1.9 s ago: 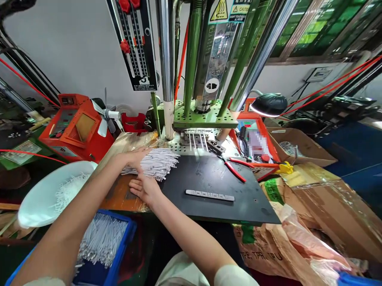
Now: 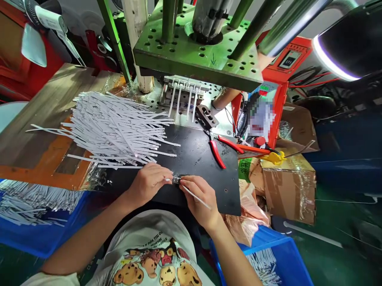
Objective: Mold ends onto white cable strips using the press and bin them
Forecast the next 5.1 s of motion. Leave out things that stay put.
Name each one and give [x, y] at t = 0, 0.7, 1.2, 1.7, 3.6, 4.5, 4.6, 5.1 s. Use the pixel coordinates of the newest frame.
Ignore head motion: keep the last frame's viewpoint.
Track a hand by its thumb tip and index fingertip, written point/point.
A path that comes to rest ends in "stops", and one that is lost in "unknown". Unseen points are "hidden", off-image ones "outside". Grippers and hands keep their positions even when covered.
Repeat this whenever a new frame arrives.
slotted metal jig bar: [187, 86] [187, 86] [187, 86] [187, 86] [185, 94] [192, 174] [192, 173] [191, 169]
bunch of molded white cable strips: [184, 103] [184, 103] [184, 103] [184, 103] [177, 115] [187, 179] [191, 189] [182, 174]
white cable strip: [161, 180] [161, 202] [176, 191] stops
white cable strip: hidden hidden hidden [222, 158] [196, 193] stops
white cable strip: hidden hidden hidden [160, 149] [163, 191] stops
white plastic sprue: hidden hidden hidden hidden [189, 91] [191, 125] [196, 131] [211, 143]
left hand: [171, 179]/[173, 179] [168, 179]/[171, 180] [170, 157]/[174, 158] [162, 151]/[168, 149] [172, 97]/[171, 99] [162, 161]/[165, 164] [161, 160]/[166, 163] [205, 132]/[204, 135]
right hand: [183, 185]/[178, 183] [183, 184]/[176, 184] [179, 146]/[178, 149] [199, 174]/[196, 173] [209, 110]/[202, 104] [203, 114]/[194, 115] [209, 113]/[200, 113] [241, 131]/[229, 130]

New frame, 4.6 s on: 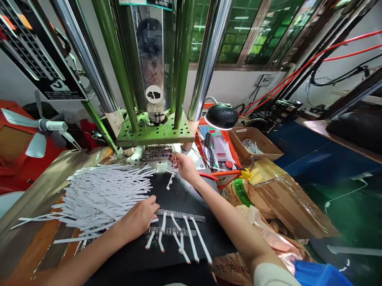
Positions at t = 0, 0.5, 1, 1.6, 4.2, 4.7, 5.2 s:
bunch of molded white cable strips: [184, 234] [171, 220] [171, 220] [178, 230] [172, 181] stops
white plastic sprue: [172, 175] [182, 183] [275, 241] hidden hidden hidden hidden
left hand: [150, 212]/[155, 213] [174, 176]/[176, 178] [163, 177]/[162, 180] [170, 218]/[178, 218] unknown
right hand: [177, 159]/[171, 161] [197, 168]/[190, 170] [299, 241]/[290, 231] [189, 219]/[180, 216] [217, 237]/[203, 223] [216, 239]/[204, 224] [216, 247]/[204, 224]

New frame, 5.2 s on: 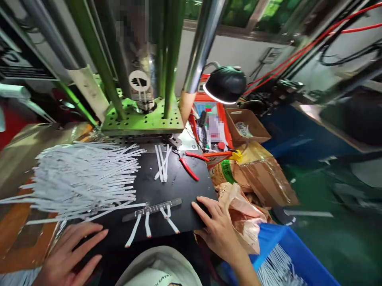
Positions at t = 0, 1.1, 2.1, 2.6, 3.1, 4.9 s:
bunch of molded white cable strips: [162, 163] [162, 161] [261, 193] hidden hidden hidden
left hand: [95, 237]/[108, 227] outside/[63, 272] unknown
right hand: [201, 222]/[192, 203] [156, 166]/[166, 159] [262, 208]/[252, 201] unknown

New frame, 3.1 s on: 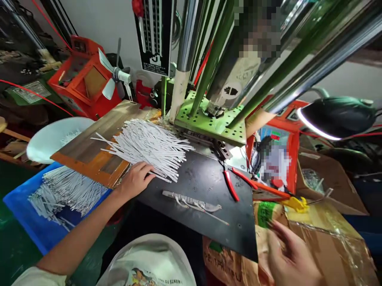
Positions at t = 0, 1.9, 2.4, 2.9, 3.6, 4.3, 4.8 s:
slotted metal jig bar: hidden hidden [203, 127] [206, 131] [189, 192] stops
white plastic sprue: hidden hidden hidden [207, 128] [192, 187] [225, 180] outside
left hand: [153, 173]/[153, 172] [170, 132]/[166, 132] [195, 123]/[196, 122] [191, 128]/[192, 124] [170, 178]/[173, 184] [219, 166]/[217, 169] unknown

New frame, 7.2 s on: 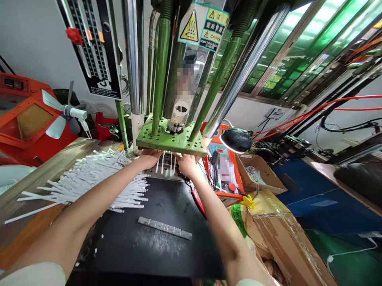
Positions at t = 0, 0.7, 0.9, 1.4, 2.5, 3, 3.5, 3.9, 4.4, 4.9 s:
slotted metal jig bar: [165, 228] [165, 228] [165, 228] [165, 228] [165, 228] [165, 228] [157, 233] [157, 231] [155, 232] [153, 229]
white cable strip: hidden hidden hidden hidden hidden [161, 206] [168, 235] [168, 232] stops
white cable strip: hidden hidden hidden hidden hidden [110, 206] [144, 224] [155, 244] [156, 238] [156, 238]
white cable strip: hidden hidden hidden hidden hidden hidden hidden hidden [137, 210] [183, 236]
right hand: [178, 159]/[174, 154] [205, 265]/[196, 241] [207, 266]/[196, 241] [207, 266]/[196, 241] [147, 205]/[145, 206] [180, 221]/[176, 219] [165, 235]/[160, 233] [167, 227]/[155, 228] [158, 207]/[156, 209] [173, 233]/[167, 234]

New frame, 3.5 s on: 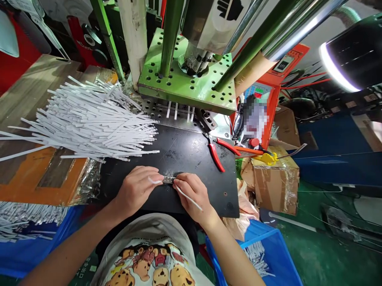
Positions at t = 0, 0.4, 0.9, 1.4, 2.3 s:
white cable strip: [155, 182] [170, 204] [171, 198] [171, 198] [166, 193]
white cable strip: hidden hidden [146, 159] [199, 190] [187, 189]
white cable strip: hidden hidden hidden [102, 192] [147, 195]
left hand: [159, 181]/[164, 180] [162, 182]/[167, 183] [101, 153]/[110, 153] [121, 158]/[123, 146] [152, 179]/[157, 179]
right hand: [178, 186]/[172, 184] [181, 178]/[167, 179] [169, 157]/[167, 159] [188, 186]/[181, 185] [185, 185]/[180, 183]

